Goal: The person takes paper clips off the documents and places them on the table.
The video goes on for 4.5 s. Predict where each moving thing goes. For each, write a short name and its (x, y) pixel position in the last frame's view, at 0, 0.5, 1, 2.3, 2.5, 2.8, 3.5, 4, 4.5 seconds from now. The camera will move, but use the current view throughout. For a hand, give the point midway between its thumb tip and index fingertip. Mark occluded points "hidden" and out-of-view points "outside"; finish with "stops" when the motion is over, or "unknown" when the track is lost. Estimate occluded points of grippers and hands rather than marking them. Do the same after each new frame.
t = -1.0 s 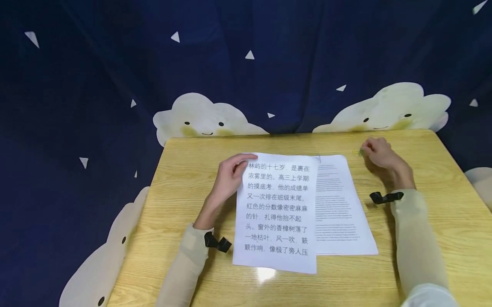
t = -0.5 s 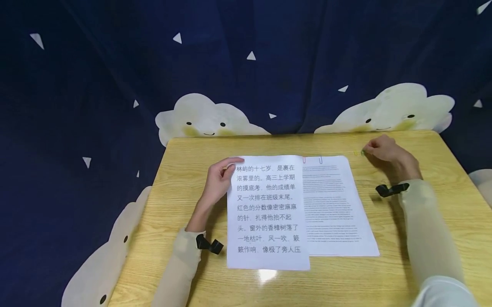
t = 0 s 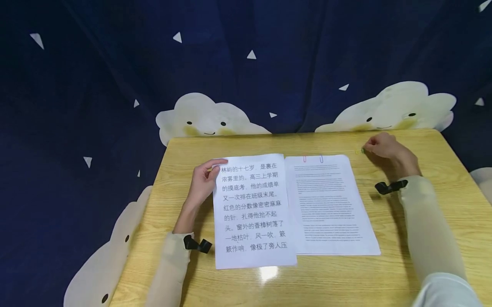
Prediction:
left hand: (226, 164) (217, 166) (223, 164) (257, 149) (271, 151) (282, 153) (295, 159) (294, 159) (291, 157)
right hand: (367, 148) (373, 139) (372, 149) (370, 155) (370, 155) (367, 156) (362, 160) (359, 161) (358, 158)

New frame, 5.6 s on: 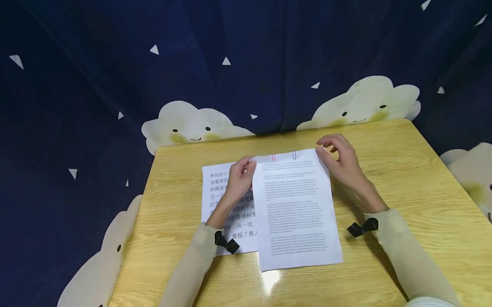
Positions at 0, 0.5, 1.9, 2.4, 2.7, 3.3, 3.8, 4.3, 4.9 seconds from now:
right hand: (320, 148) (308, 154) (301, 162) stops

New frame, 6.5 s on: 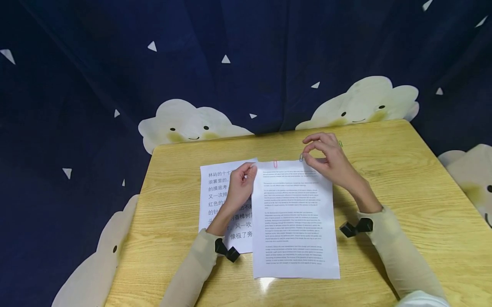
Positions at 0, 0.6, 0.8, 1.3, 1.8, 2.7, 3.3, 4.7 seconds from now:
blue paper clip: (301, 157) (311, 153) (314, 151) (321, 149) (327, 147) (336, 146) (339, 149) (339, 155)
right hand: (307, 157) (317, 151) (320, 150) (326, 147) (332, 144) (340, 144) (343, 147) (342, 153)

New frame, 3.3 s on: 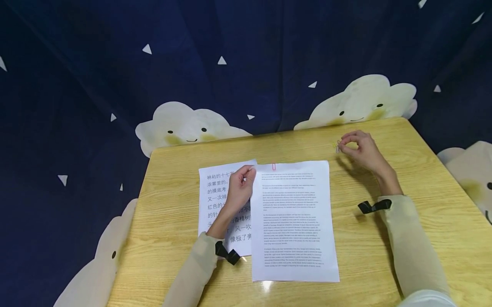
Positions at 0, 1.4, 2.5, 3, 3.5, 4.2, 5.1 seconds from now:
right hand: (342, 147) (341, 152) (335, 145) (326, 143) (316, 147) (307, 153) (294, 163)

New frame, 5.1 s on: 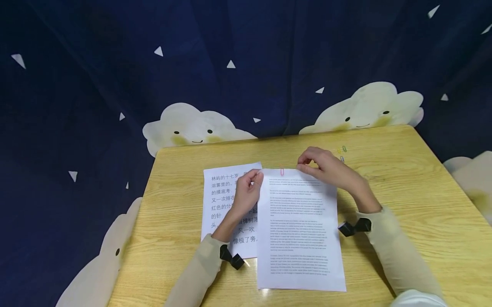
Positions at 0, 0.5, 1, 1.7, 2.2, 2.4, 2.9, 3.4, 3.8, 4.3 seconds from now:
red paper clip: (281, 171) (280, 170) (282, 171) (285, 172) (287, 173) (287, 173) (289, 170) (289, 170) (293, 168) (297, 165)
right hand: (300, 167) (291, 169) (289, 169) (289, 170) (291, 170) (291, 170) (292, 168) (293, 168) (296, 166) (301, 164)

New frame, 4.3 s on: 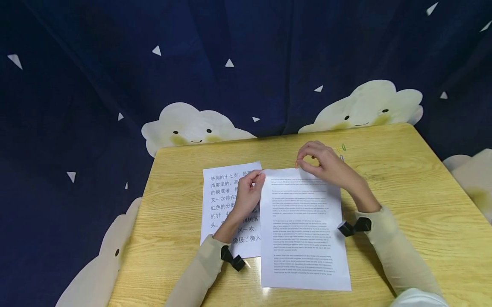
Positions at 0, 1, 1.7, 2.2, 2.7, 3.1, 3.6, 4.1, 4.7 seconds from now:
red paper clip: (297, 165) (312, 155) (323, 151) (330, 149) (336, 149) (340, 150) (346, 152) (348, 155) (348, 157)
right hand: (300, 163) (315, 153) (327, 148) (333, 146) (338, 146) (342, 146) (348, 147) (351, 152) (352, 154)

